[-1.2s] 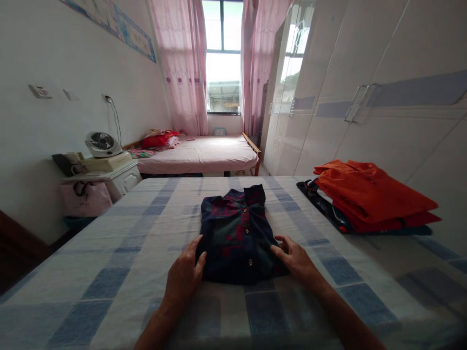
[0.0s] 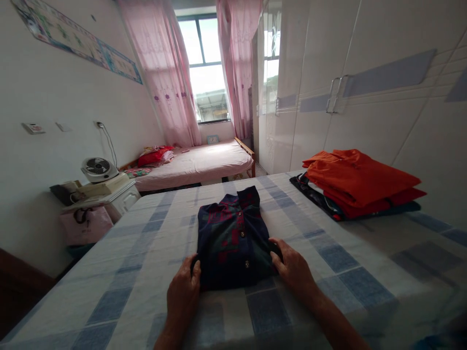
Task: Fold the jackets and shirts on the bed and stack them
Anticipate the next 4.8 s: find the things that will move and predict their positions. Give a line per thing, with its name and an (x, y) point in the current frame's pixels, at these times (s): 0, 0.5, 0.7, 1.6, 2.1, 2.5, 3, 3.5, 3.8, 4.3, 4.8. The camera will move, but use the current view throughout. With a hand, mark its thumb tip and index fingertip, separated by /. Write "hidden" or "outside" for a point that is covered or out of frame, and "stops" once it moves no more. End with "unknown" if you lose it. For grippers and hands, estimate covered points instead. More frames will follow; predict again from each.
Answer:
navy shirt with red and green pattern: (232, 243) (228, 243) (227, 244) (237, 244) (231, 242) (228, 241) (221, 245) stops
left hand: (195, 262)/(196, 256) (185, 262)/(186, 262) (186, 262)/(186, 261) (248, 195)/(245, 187) (229, 194)/(223, 188) (199, 251)/(194, 256) (186, 253)/(189, 256) (212, 217)/(212, 217) (212, 215)/(214, 217) (202, 232)/(206, 238) (197, 242)/(203, 245)
right hand: (274, 252)/(268, 240) (275, 252)/(267, 240) (271, 259)/(262, 242) (271, 268)/(264, 238) (270, 256)/(264, 255) (265, 249)/(264, 258) (260, 230)/(254, 236) (245, 215)/(245, 218) (242, 210)/(242, 209) (261, 225)/(257, 227) (250, 240)/(258, 244)

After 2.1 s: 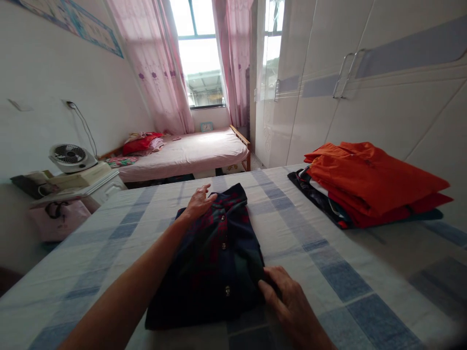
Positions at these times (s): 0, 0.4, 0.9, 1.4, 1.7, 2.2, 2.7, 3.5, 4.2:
navy shirt with red and green pattern: (215, 258) (210, 258) (200, 266) (209, 261) (209, 260) (208, 260) (203, 265) (214, 264) (210, 251)
left hand: (216, 194)/(211, 186) (171, 273)/(168, 276) (151, 280)/(159, 278) (191, 227)/(193, 225) (191, 224)/(196, 224) (176, 248)/(182, 254) (165, 267)/(178, 264) (180, 264)/(190, 249) (237, 313)/(251, 290)
right hand: (262, 281)/(255, 278) (256, 273)/(254, 283) (251, 247)/(244, 254) (234, 223)/(234, 227) (230, 215)/(230, 214) (253, 235)/(248, 237) (237, 262)/(247, 264) (247, 241)/(247, 244) (241, 200)/(240, 200)

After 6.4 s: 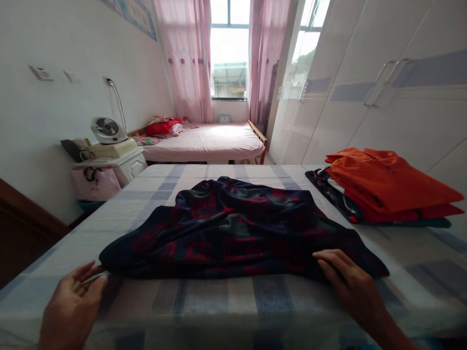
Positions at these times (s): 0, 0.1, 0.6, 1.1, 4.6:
navy shirt with red and green pattern: (241, 231) (243, 232) (237, 234) (242, 229) (237, 249)
right hand: (320, 264)/(313, 257) (329, 258)/(324, 247) (350, 261)/(356, 251) (356, 241)/(356, 240) (307, 265)/(303, 252)

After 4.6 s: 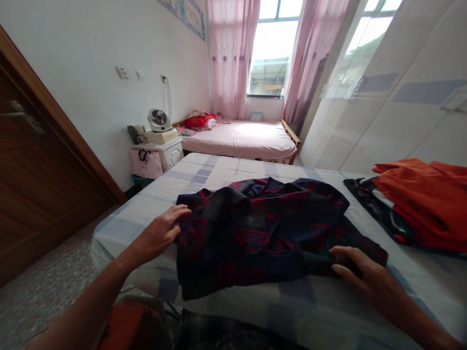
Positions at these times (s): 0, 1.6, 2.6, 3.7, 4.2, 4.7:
navy shirt with red and green pattern: (266, 233) (297, 117) (266, 204) (275, 204) (259, 201) (258, 204)
left hand: (180, 224)/(191, 211) (217, 89)/(218, 88) (188, 206)/(202, 198) (233, 201)/(244, 208) (216, 161)/(211, 160) (207, 186)/(204, 185)

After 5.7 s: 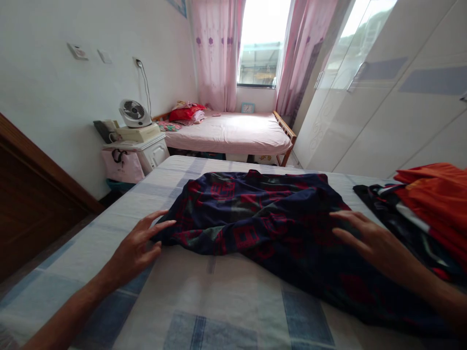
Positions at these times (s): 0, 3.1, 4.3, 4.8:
navy shirt with red and green pattern: (266, 224) (268, 258) (266, 266) (270, 269)
left hand: (162, 241)/(174, 223) outside/(258, 336) (167, 323)/(191, 304) (172, 319)/(191, 302)
right hand: (337, 233)/(329, 217) (442, 274)/(440, 267) unknown

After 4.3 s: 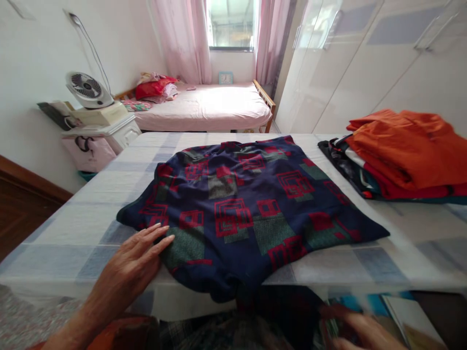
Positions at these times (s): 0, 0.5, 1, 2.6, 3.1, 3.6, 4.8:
navy shirt with red and green pattern: (237, 209) (240, 210) (244, 192) (228, 183) (234, 167) (233, 191) (245, 184)
left hand: (155, 257)/(173, 240) (160, 254)/(174, 241) (169, 222)/(174, 222) unknown

